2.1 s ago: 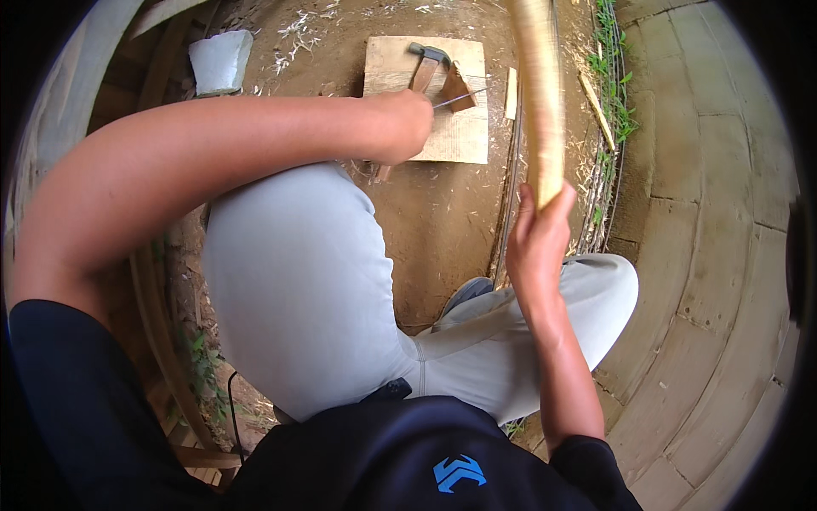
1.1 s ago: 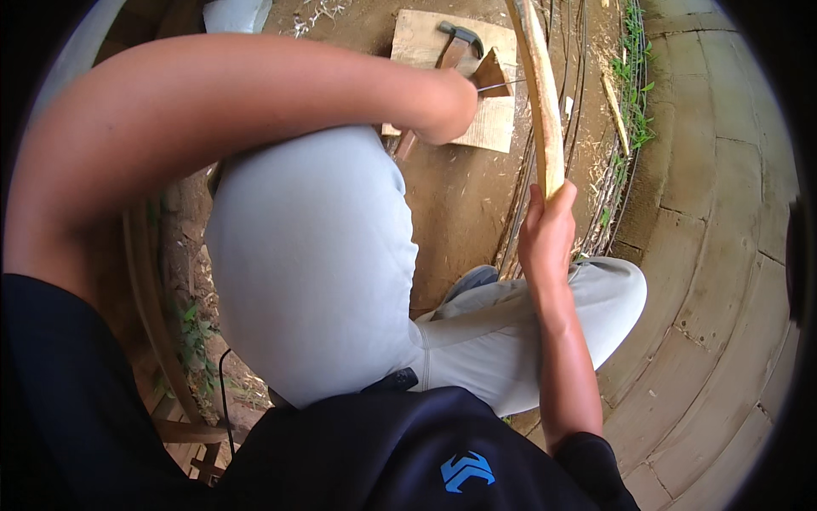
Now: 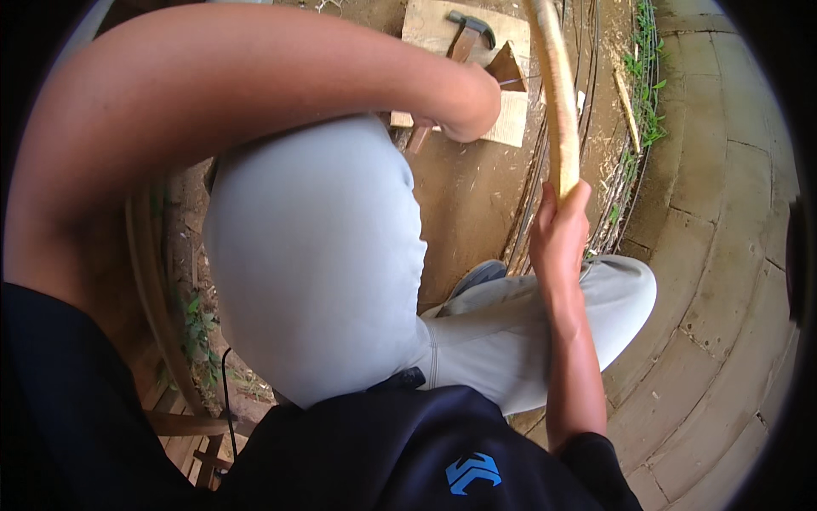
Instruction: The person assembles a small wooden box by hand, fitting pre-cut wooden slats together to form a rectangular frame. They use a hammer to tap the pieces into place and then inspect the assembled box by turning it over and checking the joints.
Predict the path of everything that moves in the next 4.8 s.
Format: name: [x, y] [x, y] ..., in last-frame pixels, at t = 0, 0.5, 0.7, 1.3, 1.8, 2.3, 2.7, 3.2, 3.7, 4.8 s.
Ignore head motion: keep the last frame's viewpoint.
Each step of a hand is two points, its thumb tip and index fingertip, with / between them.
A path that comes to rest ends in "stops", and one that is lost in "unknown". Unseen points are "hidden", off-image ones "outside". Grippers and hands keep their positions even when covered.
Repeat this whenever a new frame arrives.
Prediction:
long pale wooden stick: [559, 96] [589, 95] [618, 95] [564, 101] [564, 96] [567, 97] [610, 103] [613, 86] [620, 63] [626, 95]
curved knife with wooden handle: [504, 83] [521, 81] [518, 81] [518, 82] [514, 84] [501, 84] [497, 87] [479, 93] [463, 99] [440, 72]
narrow tapered wooden slat: [506, 68] [526, 67] [525, 66] [523, 68] [523, 70] [521, 70] [521, 73] [506, 52] [491, 34] [491, 34]
left hand: [436, 109]/[433, 109] [450, 105]/[451, 104] [447, 109]/[449, 110] [451, 109]/[450, 107] [459, 112]/[455, 109] [451, 117]/[452, 111] [453, 111]/[446, 109] [453, 108]/[446, 106] [454, 96]/[421, 100] [428, 100]/[426, 96]
right hand: [551, 188]/[569, 192] [572, 183]/[585, 189] [573, 173]/[588, 179] [552, 180]/[569, 183] [557, 175]/[573, 180] [553, 178]/[566, 183] [570, 171]/[584, 180] [573, 170]/[585, 179] [586, 100]/[591, 115] [581, 67]/[576, 65]

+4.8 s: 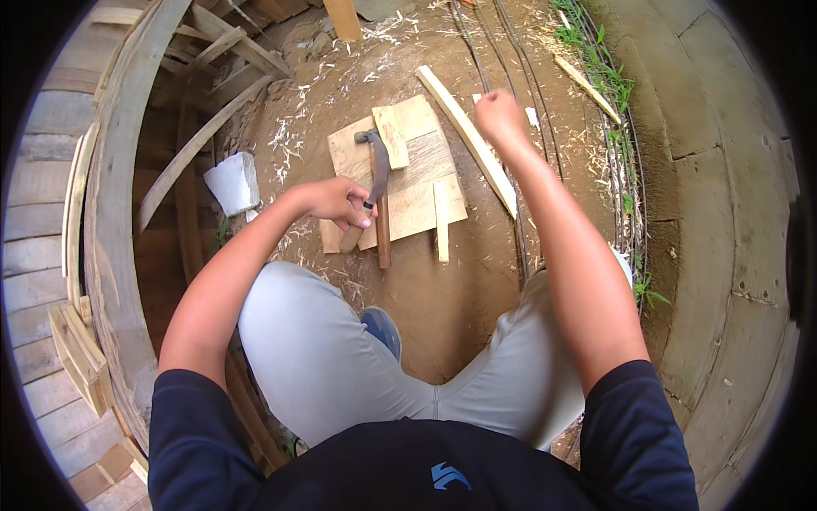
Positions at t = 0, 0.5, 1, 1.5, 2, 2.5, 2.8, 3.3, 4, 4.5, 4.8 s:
curved knife with wooden handle: [377, 189] [440, 123] [442, 136] [415, 150] [403, 166] stops
narrow tapered wooden slat: [391, 137] [397, 140] [400, 132] [374, 105] [402, 102] [402, 113] [404, 99] [387, 93] [418, 74] [391, 88] [401, 93]
square wooden box frame: [80, 358] [80, 358] [80, 358] [80, 358] [80, 358] [85, 360] [87, 341] hidden [342, 86] [351, 89] [362, 90]
left hand: [369, 224]/[373, 217] [406, 119]/[398, 139] [400, 159]/[391, 171] [368, 145]/[369, 151] [303, 152]/[298, 126] [76, 378]/[77, 386] [87, 373]/[94, 374] unknown
right hand: [483, 103]/[483, 102] [414, 154]/[410, 153] [421, 173]/[440, 166] [420, 138]/[443, 143] [389, 118]/[385, 119] [400, 129]/[393, 130] [397, 112]/[390, 117] [400, 85]/[370, 90] [454, 44]/[395, 58] [417, 58]/[383, 75] [413, 70]/[392, 82]

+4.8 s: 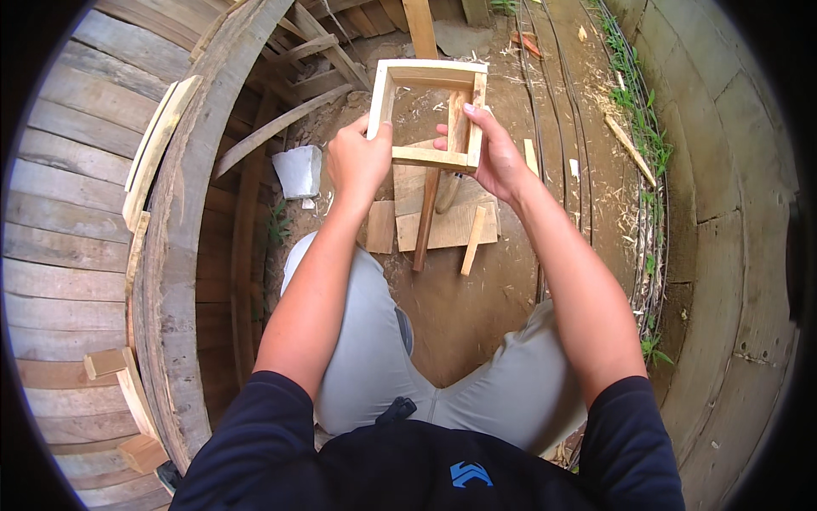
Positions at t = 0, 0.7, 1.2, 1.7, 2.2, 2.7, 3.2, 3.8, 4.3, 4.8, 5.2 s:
narrow tapered wooden slat: [457, 123] [488, 104] [494, 104] [514, 112] [491, 122] [478, 112] [502, 114] [495, 111] [519, 97] [491, 105] [497, 102]
square wooden box frame: [428, 115] [477, 93] [489, 89] [515, 104] [493, 111] [466, 107] [481, 107] [480, 101] [511, 85] [483, 92] [486, 90]
wide flat wooden panel: [380, 226] [380, 226] [380, 226] [380, 226] [361, 222] [368, 99] [446, 109] [447, 107] [349, 95] [382, 101] [396, 103]
left hand: [385, 124]/[376, 118] [400, 114]/[393, 89] [341, 114]/[352, 112] [383, 236]/[364, 222] [364, 218]/[358, 213] [356, 85]/[368, 77] [378, 66]/[432, 72] [372, 73]/[424, 70] [325, 76]/[372, 80] [374, 80]/[414, 80] [380, 84]/[401, 76]
right hand: [468, 106]/[452, 113] [521, 104]/[481, 91] [518, 101]/[493, 87] [530, 103]/[523, 103] [502, 113]/[497, 116] [512, 101]/[470, 103] [541, 96]/[492, 101] [537, 99]/[495, 97] [562, 92]/[507, 81] [537, 96]/[482, 95] [537, 94]/[493, 92]

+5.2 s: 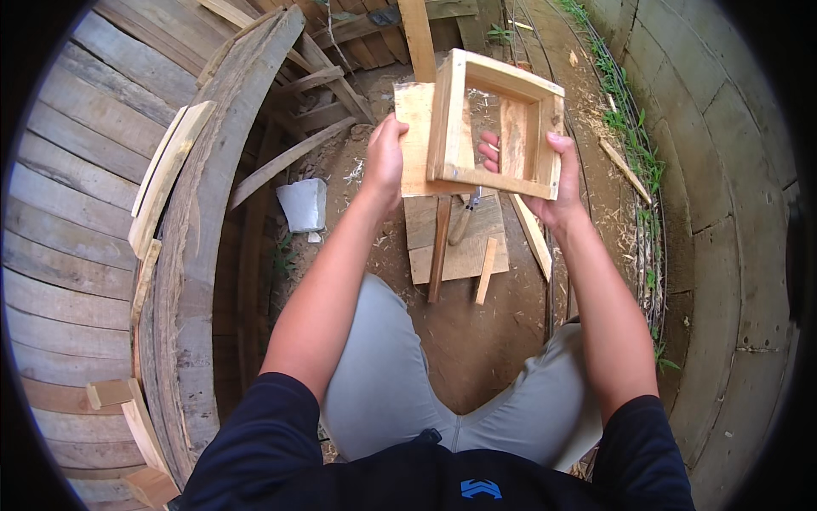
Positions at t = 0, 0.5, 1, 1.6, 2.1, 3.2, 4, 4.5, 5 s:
square wooden box frame: [498, 125] [497, 132] [489, 138] [491, 139] [491, 143] [491, 142] [483, 143] [477, 141] [471, 138]
wide flat wooden panel: [423, 139] [423, 141] [466, 149] [467, 152] [466, 152] [465, 156] [463, 150] [467, 146] [466, 138]
left hand: [403, 119]/[421, 111] [398, 120]/[419, 112] [392, 102]/[446, 109] [403, 100]/[453, 109] [407, 102]/[455, 116] [442, 115]/[448, 129] [439, 118]/[441, 95] [433, 115]/[439, 94] [419, 110]/[440, 99]
right hand: [553, 131]/[508, 127] [548, 132]/[506, 131] [542, 137]/[502, 137] [542, 135]/[506, 136] [542, 137]/[505, 134] [542, 139]/[507, 135] [533, 137]/[503, 133] [533, 131]/[500, 132] [525, 132]/[506, 129]

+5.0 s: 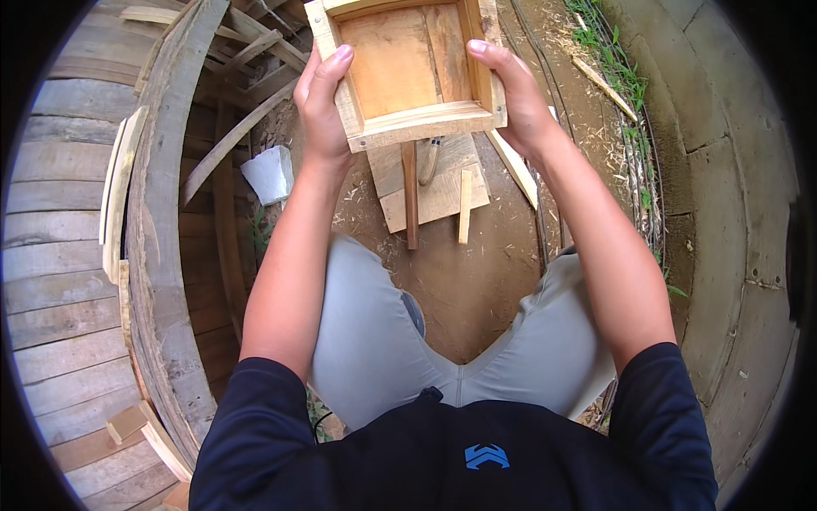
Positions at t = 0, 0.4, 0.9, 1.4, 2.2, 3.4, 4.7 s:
narrow tapered wooden slat: [447, 54] [453, 65] [450, 68] [444, 67] [435, 96] [430, 81] [439, 90]
square wooden box frame: [408, 65] [419, 71] [419, 72] [414, 72] [399, 105] [379, 73] [406, 85]
wide flat wooden panel: [388, 63] [397, 71] [393, 73] [386, 69] [394, 96] [378, 88] [390, 94]
left hand: [338, 48]/[365, 32] [345, 47]/[375, 36] [350, 55]/[371, 36] [349, 59]/[359, 25] [360, 70]/[379, 88] [341, 107]/[323, 45] [355, 74]/[371, 79]
right hand: [472, 46]/[452, 49] [475, 57]/[453, 58] [466, 67]/[457, 61] [466, 72]/[479, 38] [440, 72]/[440, 101] [436, 122]/[448, 26] [471, 57]/[441, 69]

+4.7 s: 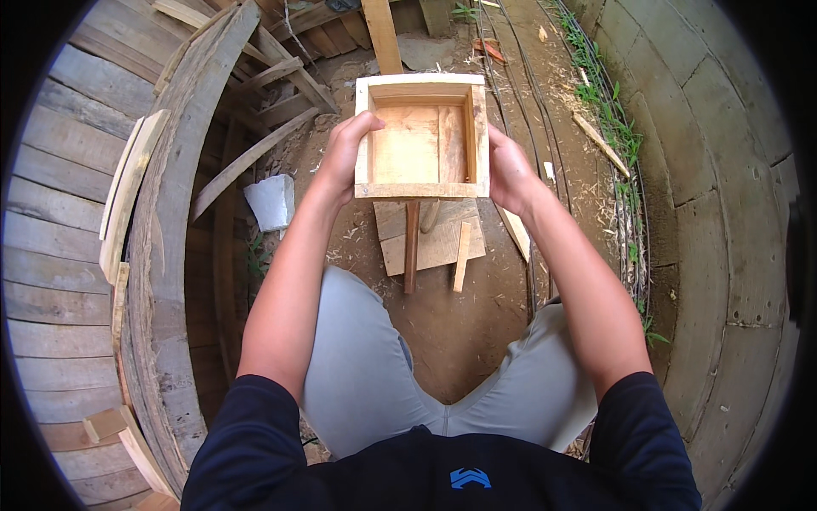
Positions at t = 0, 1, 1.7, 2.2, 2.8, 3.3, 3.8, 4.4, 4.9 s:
narrow tapered wooden slat: [451, 144] [496, 99] [440, 126] [444, 131] [444, 139] [448, 140] [438, 119] [437, 100] [443, 104]
square wooden box frame: [421, 137] [390, 114] [408, 123] [415, 127] [421, 139] [424, 136] [409, 124] [404, 112] [409, 110]
wide flat wooden panel: [406, 144] [382, 122] [392, 133] [397, 137] [400, 144] [405, 142] [393, 131] [392, 120] [393, 121]
left hand: [376, 121]/[389, 127] [341, 107]/[364, 102] [359, 113]/[377, 115] [365, 115]/[381, 120] [380, 116]/[393, 120] [379, 118]/[396, 121] [363, 111]/[384, 109] [351, 106]/[379, 101] [354, 105]/[381, 104]
right hand: [484, 116]/[454, 124] [522, 100]/[506, 102] [477, 127]/[452, 128] [480, 123]/[444, 128] [480, 118]/[442, 132] [476, 125]/[445, 132] [493, 138]/[449, 111] [457, 177]/[460, 96] [459, 178]/[462, 102]

